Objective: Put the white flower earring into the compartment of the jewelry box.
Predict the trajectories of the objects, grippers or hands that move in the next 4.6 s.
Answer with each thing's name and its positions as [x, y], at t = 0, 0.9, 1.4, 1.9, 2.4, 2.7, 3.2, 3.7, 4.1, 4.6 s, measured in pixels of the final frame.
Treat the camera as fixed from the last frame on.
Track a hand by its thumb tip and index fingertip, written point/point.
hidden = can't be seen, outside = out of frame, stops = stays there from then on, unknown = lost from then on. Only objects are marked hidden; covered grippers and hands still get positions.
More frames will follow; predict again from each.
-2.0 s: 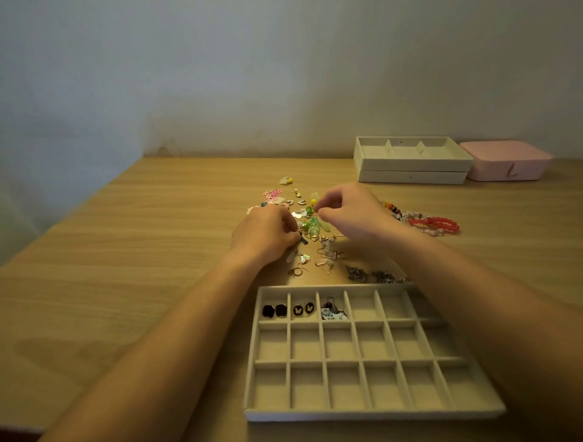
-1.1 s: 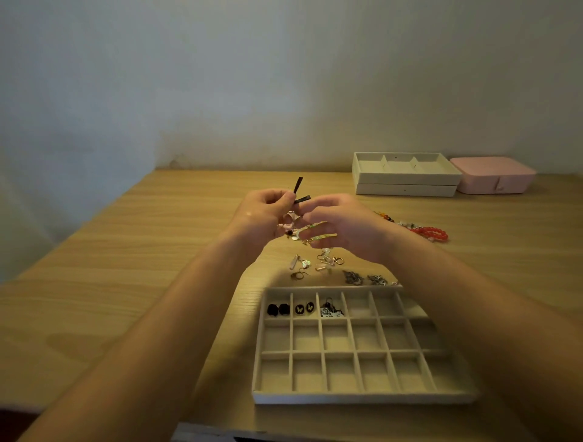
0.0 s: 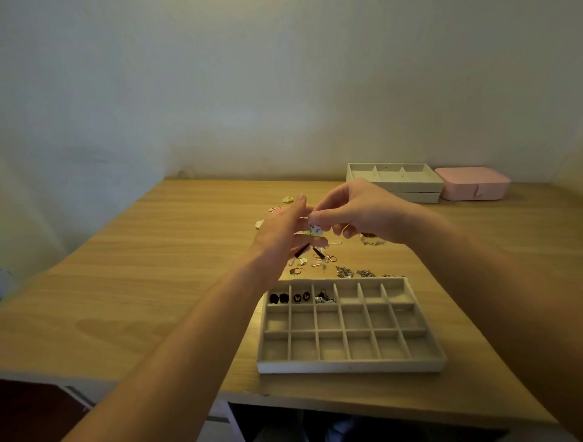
black and white floral earring with black ribbon: [314, 230] [320, 239] [326, 235] [335, 244] [339, 273] [333, 283] [333, 283] [327, 294] stops
left hand: [301, 197]/[323, 214] [318, 241]/[320, 242] [317, 255]/[323, 250] [316, 269]/[320, 262] [332, 288]/[334, 282] [329, 303]/[329, 292] [324, 292]/[318, 291] [316, 278]/[317, 277] [311, 283]/[325, 286] [316, 289]/[331, 293]
right hand: [307, 218]/[309, 220] [333, 235]/[329, 226] [331, 217]/[330, 213] [337, 233]/[338, 227] [329, 257]/[328, 250] [324, 267]/[322, 261] [324, 266]/[322, 262] [318, 276]/[316, 270] [324, 279]/[320, 274] [324, 279]/[319, 280]

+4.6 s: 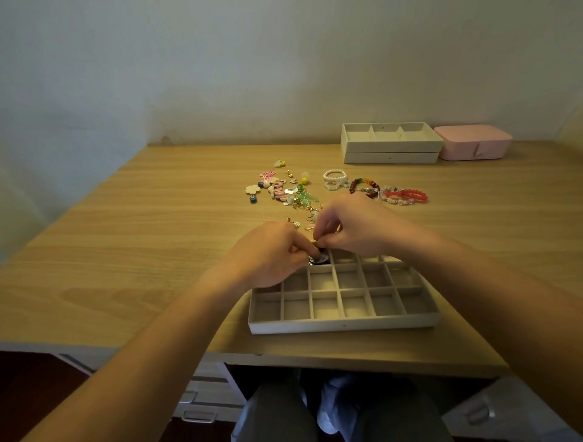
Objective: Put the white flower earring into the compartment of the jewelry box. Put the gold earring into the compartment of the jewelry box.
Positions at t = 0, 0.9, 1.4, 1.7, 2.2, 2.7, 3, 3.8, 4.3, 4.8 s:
gold earring with pale charms: hidden [294, 224] [294, 224] [294, 224] [294, 224] [294, 224] [293, 224] [302, 203] [309, 187] [309, 191]
left hand: [309, 251]/[325, 254] [307, 250]/[328, 252] [307, 253]/[325, 253] [301, 250]/[319, 255] [293, 233]/[299, 235] [267, 212]/[273, 211] [293, 220]/[291, 212] [304, 192]/[303, 186] [301, 192]/[300, 187] [299, 196]/[304, 191]
right hand: [317, 241]/[312, 242] [327, 242]/[315, 254] [327, 243]/[314, 256] [328, 243]/[314, 256] [310, 245]/[316, 240] [315, 209]/[316, 217] [300, 201]/[299, 204] [298, 195]/[293, 182] [316, 186]/[314, 187] [327, 182]/[319, 176]

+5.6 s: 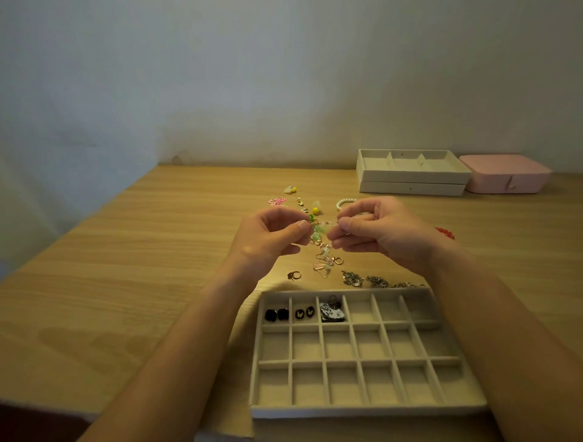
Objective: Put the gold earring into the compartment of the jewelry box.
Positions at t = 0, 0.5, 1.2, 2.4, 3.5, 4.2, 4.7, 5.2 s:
gold earring with pale charms: [322, 227] [349, 246] [373, 274] [364, 295] [361, 308] [362, 308] [360, 309] [357, 311]
left hand: [307, 226]/[307, 222] [330, 258]/[337, 248] [352, 276]/[355, 270] [350, 298]/[361, 302] [337, 299]/[361, 311] [337, 291]/[361, 303] [342, 299]/[366, 309] [307, 274]/[318, 277]
right hand: [339, 223]/[336, 220] [359, 228]/[363, 221] [382, 246]/[376, 241] [360, 279]/[356, 276] [355, 266]/[357, 273] [362, 269]/[350, 266] [363, 268]/[348, 255] [354, 281]/[352, 288]

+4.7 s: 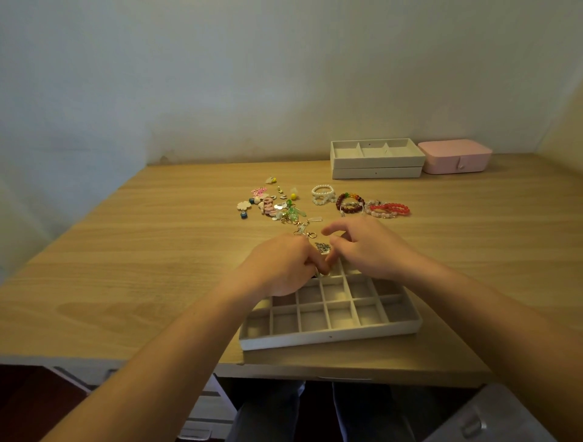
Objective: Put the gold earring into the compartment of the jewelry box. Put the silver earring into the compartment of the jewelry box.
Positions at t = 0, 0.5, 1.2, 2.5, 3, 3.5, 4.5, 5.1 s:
silver dangling earring: [301, 231] [301, 231] hidden [302, 227] [302, 237] [302, 227] [315, 201] [324, 199]
left hand: [312, 261]/[332, 268] [283, 245]/[293, 246] [287, 212]/[293, 209] [297, 226]/[296, 225] [295, 225]/[290, 229] [296, 219]/[288, 224] [302, 186]/[306, 181] [323, 179]/[318, 168]
right hand: [327, 234]/[316, 226] [322, 247]/[322, 254] [295, 237]/[298, 235] [313, 215]/[312, 218] [313, 207]/[306, 211] [319, 201]/[305, 199] [320, 209]/[312, 213] [317, 189]/[315, 199]

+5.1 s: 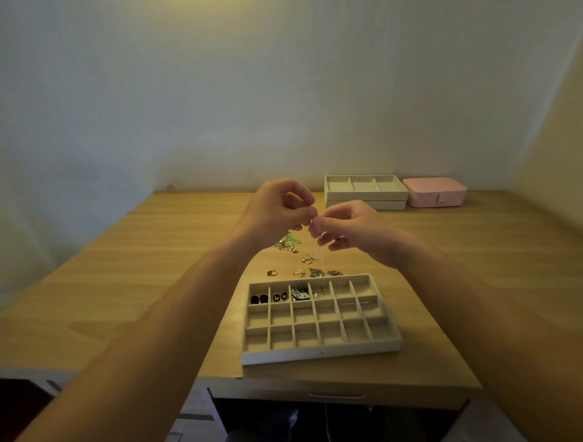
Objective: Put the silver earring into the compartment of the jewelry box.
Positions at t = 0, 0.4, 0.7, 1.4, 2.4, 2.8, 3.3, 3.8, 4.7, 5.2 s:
silver dangling earring: [316, 230] [326, 240] [324, 239] [323, 269] [320, 286] [319, 288] [319, 290] [318, 289] [321, 290] [316, 292]
left hand: [315, 213]/[312, 204] [297, 211]/[308, 220] [322, 231]/[333, 247] [315, 269]/[317, 267] [318, 279]/[320, 283] [310, 281]/[319, 285] [305, 275]/[321, 279] [302, 277]/[320, 282] [306, 280]/[321, 285] [299, 274]/[310, 278]
right hand: [310, 221]/[309, 230] [316, 216]/[313, 216] [320, 209]/[316, 217] [323, 251]/[323, 251] [316, 280]/[321, 270] [311, 273]/[314, 274] [325, 265]/[316, 264] [325, 268]/[315, 264] [327, 262]/[314, 252] [331, 257]/[319, 249]

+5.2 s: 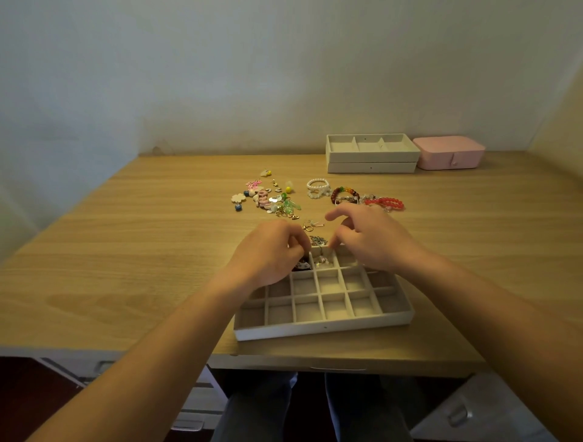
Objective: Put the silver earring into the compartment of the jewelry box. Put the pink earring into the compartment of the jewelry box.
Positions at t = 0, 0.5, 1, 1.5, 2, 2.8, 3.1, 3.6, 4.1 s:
pink earring: hidden [300, 240] [300, 240] [297, 241] [296, 201] [298, 199] [301, 199] [296, 196] [306, 190]
left hand: [299, 243]/[312, 247] [293, 241]/[296, 244] [286, 209]/[290, 209] [292, 209]/[296, 212] [288, 200]/[298, 200] [299, 211]/[295, 208] [300, 211]/[293, 203] [290, 195]/[289, 192] [300, 179]/[301, 171]
right hand: [336, 224]/[322, 215] [324, 242]/[322, 248] [299, 228]/[298, 228] [294, 240]/[293, 239] [299, 203]/[297, 201] [299, 202]/[300, 192] [300, 200]/[302, 191] [303, 198]/[302, 194] [306, 180]/[300, 179]

